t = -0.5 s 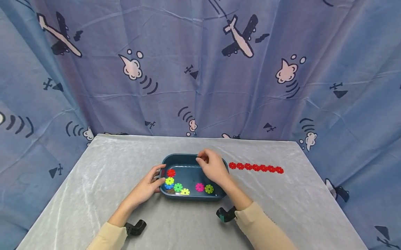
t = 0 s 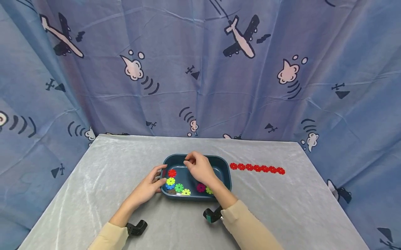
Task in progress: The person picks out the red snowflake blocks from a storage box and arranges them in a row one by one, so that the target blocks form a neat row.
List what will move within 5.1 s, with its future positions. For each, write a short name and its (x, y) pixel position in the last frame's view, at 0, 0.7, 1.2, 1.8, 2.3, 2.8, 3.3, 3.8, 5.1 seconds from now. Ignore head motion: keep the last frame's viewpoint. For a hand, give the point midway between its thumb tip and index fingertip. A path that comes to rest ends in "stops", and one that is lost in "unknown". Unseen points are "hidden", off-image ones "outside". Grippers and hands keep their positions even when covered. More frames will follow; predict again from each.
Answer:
red snowflake block: (172, 173) (172, 173) (172, 173) (174, 174) (176, 175) (180, 173) (191, 172) (207, 169) (254, 170)
right hand: (192, 161) (181, 168) (179, 172) (181, 175) (183, 174) (188, 172) (198, 171) (214, 168) (262, 168)

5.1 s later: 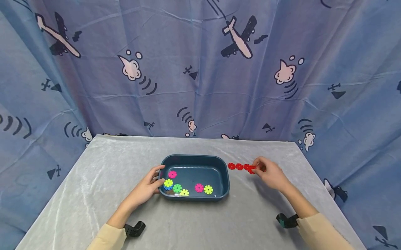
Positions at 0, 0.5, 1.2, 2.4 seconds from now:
red snowflake block: (252, 169) (270, 168) (285, 171) (287, 170)
right hand: (259, 168) (277, 166) (294, 169) (291, 169)

